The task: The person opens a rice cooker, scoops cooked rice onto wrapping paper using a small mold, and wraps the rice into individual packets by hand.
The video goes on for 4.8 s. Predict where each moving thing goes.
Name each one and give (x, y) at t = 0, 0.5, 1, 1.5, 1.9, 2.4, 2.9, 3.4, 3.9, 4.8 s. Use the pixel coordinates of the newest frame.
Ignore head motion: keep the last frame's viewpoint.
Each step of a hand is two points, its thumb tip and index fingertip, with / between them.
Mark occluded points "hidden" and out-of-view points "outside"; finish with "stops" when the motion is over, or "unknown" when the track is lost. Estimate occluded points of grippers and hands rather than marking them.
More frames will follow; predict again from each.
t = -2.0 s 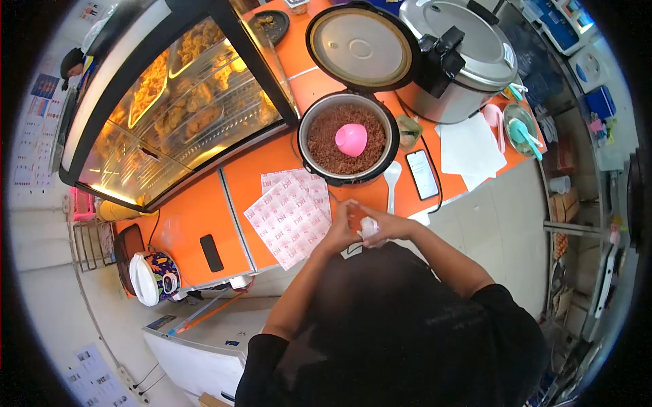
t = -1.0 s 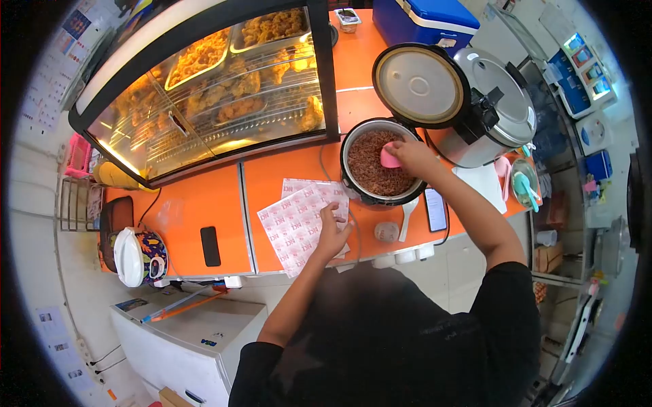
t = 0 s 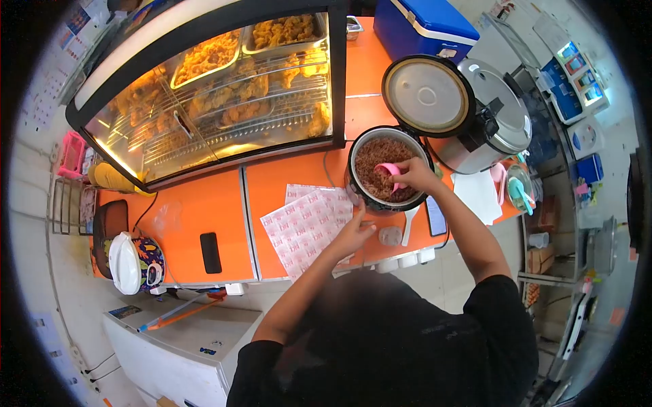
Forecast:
pink rice mold: (387, 177) (378, 180) (379, 179) (352, 210) (305, 229) (306, 237) (322, 219) (397, 166) stops
printed paper rice wrapper: (304, 230) (304, 230) (304, 230) (303, 234) (293, 232) (293, 230) (297, 233) (295, 230) (290, 231) (287, 235)
left hand: (375, 227)/(361, 200) (377, 228)/(362, 199) (367, 229)/(359, 202) (300, 256)/(282, 227) (293, 260)/(279, 216) (292, 260)/(278, 216) (279, 222)/(274, 207) (279, 217)/(272, 206) (270, 233)/(273, 227) (282, 238)/(279, 228)
right hand: (394, 181)/(395, 168) (384, 192)/(383, 170) (392, 176)/(386, 174) (361, 199)/(337, 198) (293, 238)/(291, 223) (295, 248)/(288, 235) (303, 230)/(303, 209) (326, 207)/(325, 187) (300, 254)/(295, 233) (304, 244)/(303, 238)

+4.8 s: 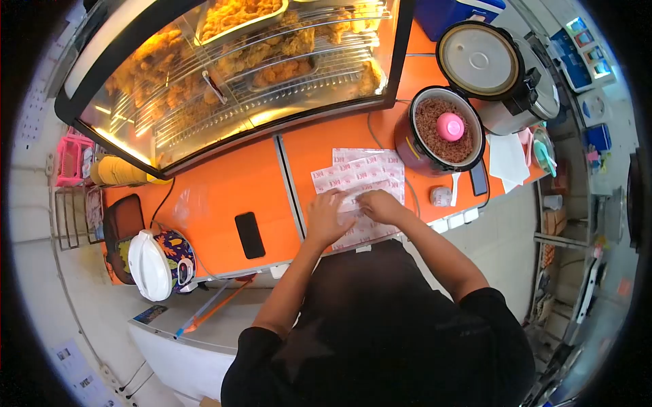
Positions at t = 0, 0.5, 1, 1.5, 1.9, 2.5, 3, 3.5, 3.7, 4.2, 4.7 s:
pink rice mold: (450, 126) (450, 126) (450, 126) (450, 126) (450, 126) (450, 126) (450, 126) (450, 126) (450, 126) (444, 120) (454, 142)
printed paper rice wrapper: (351, 203) (352, 195) (354, 204) (352, 201) (353, 205) (407, 218) (465, 233) (461, 198) stops
printed paper rice wrapper: (362, 229) (362, 229) (362, 229) (362, 229) (362, 229) (362, 229) (362, 229) (387, 206) (373, 207) (369, 206) (364, 206)
left hand: (346, 208)/(340, 197) (335, 202)/(331, 188) (337, 214)/(340, 205) (337, 208)/(333, 199) (340, 205)/(348, 195) (408, 224)/(413, 209) (474, 232)/(477, 205) (431, 223)/(426, 207) (407, 234)/(398, 222) (389, 224)/(382, 211) (455, 191)/(427, 169)
right hand: (363, 212)/(361, 205) (376, 192)/(375, 181) (371, 207)/(367, 198) (371, 203)/(373, 194) (366, 207)/(361, 197) (423, 207)/(420, 203) (487, 240)/(471, 209) (471, 185)/(479, 178) (479, 156)/(481, 145) (455, 131)/(454, 115) (465, 152)/(462, 141)

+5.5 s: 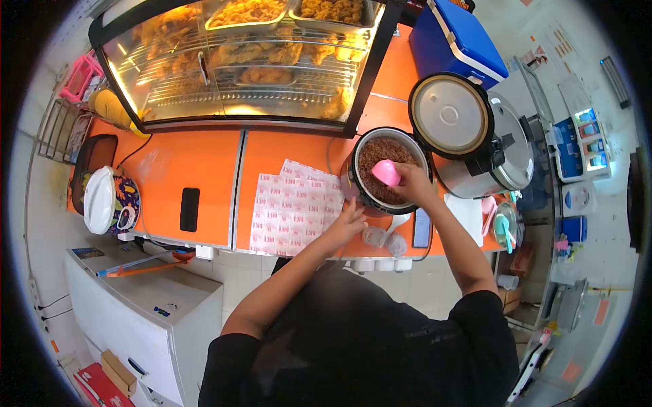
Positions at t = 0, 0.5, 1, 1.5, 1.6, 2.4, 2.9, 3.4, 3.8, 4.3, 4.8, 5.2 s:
pink rice mold: (386, 172) (373, 178) (380, 180) (359, 191) (335, 205) (288, 212) (292, 228) (286, 225) (288, 220) (290, 215) (385, 179) (387, 164)
left hand: (366, 223)/(353, 198) (367, 226)/(357, 197) (361, 226)/(357, 198) (268, 227)/(267, 210) (263, 228)/(260, 204) (271, 234)/(276, 191) (269, 236)/(278, 189) (270, 232)/(279, 188) (269, 204)/(271, 180) (269, 211)/(272, 182) (278, 201)/(281, 187) (259, 214)/(264, 207)
right hand: (390, 187)/(393, 172) (372, 190)/(380, 185) (390, 179)/(388, 181) (377, 182)/(352, 177) (347, 189)/(321, 189) (275, 212)/(279, 193) (282, 219)/(281, 199) (275, 224)/(273, 202) (276, 219)/(280, 198) (279, 219)/(278, 202) (354, 177)/(371, 155) (279, 221)/(281, 201)

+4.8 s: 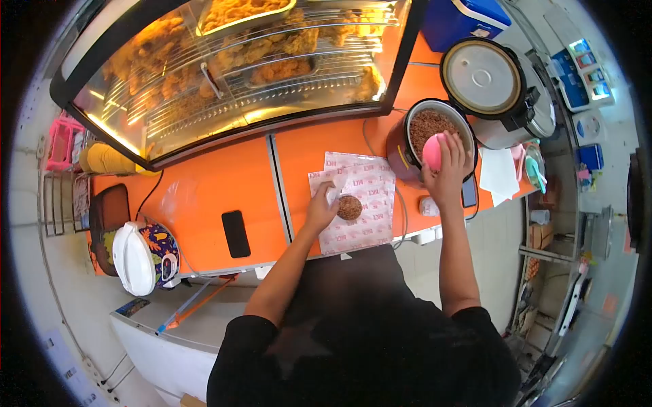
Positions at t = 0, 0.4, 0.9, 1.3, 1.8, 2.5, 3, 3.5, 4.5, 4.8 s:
pink rice mold: (436, 152) (433, 135) stops
printed paper rice wrapper: (351, 209) (349, 205) (349, 205) (346, 208) (341, 209) (340, 212) (342, 206) (339, 211) (337, 213) (354, 222)
left hand: (336, 200)/(334, 185) (319, 218)/(323, 211) (313, 205)/(316, 199) (307, 203)/(309, 201) (321, 217)/(315, 219) (336, 217)/(333, 208) (323, 209)/(324, 196) (318, 222)/(324, 210) (321, 212)/(330, 201) (349, 227)/(355, 215)
right hand: (424, 163)/(439, 139) (345, 221)/(341, 200) (352, 239)/(348, 213) (352, 237)/(348, 214) (348, 239)/(345, 216) (353, 213)/(352, 211) (364, 202)/(363, 196) (357, 218)/(354, 209) (351, 210)/(348, 206) (361, 211)/(357, 208)

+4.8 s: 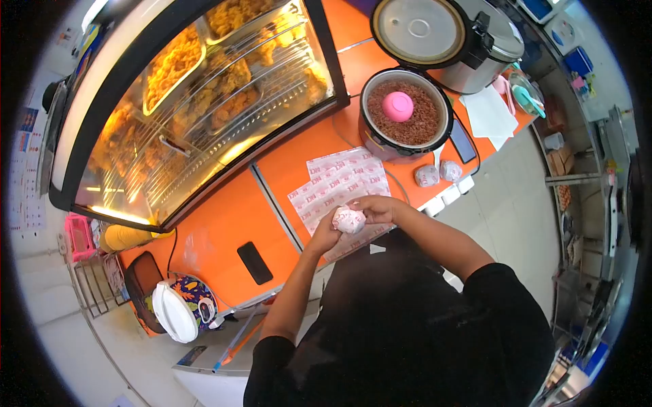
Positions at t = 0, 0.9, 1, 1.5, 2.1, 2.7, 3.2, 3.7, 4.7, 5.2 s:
pink rice mold: (397, 106) (397, 106) (397, 106) (397, 106) (397, 106) (394, 88) (398, 106) (392, 123) (391, 127) (399, 120)
printed paper rice wrapper: (348, 219) (475, 192) (479, 192) (459, 171) (451, 169) stops
printed paper rice wrapper: (331, 203) (331, 203) (331, 203) (331, 203) (343, 209) stops
left hand: (346, 225)/(348, 212) (471, 198)/(466, 169) (477, 189)/(473, 161) (442, 200)/(429, 188) (415, 216)/(402, 210) (397, 206)/(382, 193) (418, 168)/(383, 147) (417, 169)/(385, 148) (417, 172)/(390, 148) (413, 174)/(386, 150)
right hand: (350, 207)/(346, 205) (487, 207)/(466, 177) (485, 202)/(467, 176) (460, 173)/(466, 161) (465, 132)/(463, 121) (406, 95)/(398, 82) (402, 118)/(406, 106) (401, 134)/(401, 120) (400, 135)/(398, 127) (411, 114)/(408, 118)

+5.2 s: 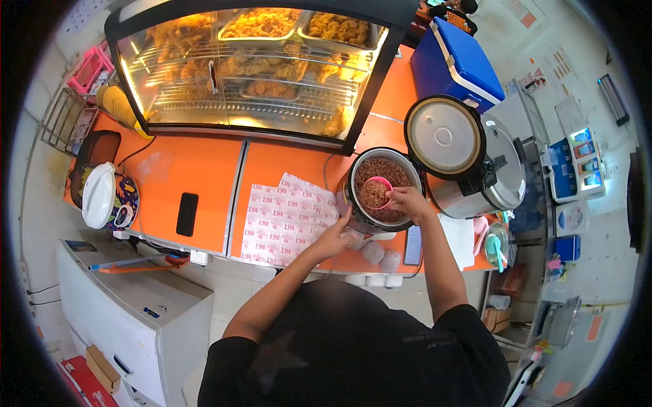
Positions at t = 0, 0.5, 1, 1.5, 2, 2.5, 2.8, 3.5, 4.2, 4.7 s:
pink rice mold: (376, 192) (367, 193) (334, 215) (274, 221) (282, 219) (274, 224) (274, 226) (339, 201) (378, 177) (378, 177)
left hand: (355, 236)/(348, 205) (356, 234)/(351, 204) (268, 232)/(264, 213) (259, 243)/(257, 201) (261, 243)/(257, 202) unknown
right hand: (387, 193)/(383, 195) (380, 194)/(377, 195) (354, 201)/(326, 201) (265, 229)/(265, 213) (268, 233)/(267, 215) (266, 233)/(264, 218) (269, 234)/(264, 219) (319, 212)/(329, 190) (267, 226)/(268, 207) (269, 246)/(270, 224)

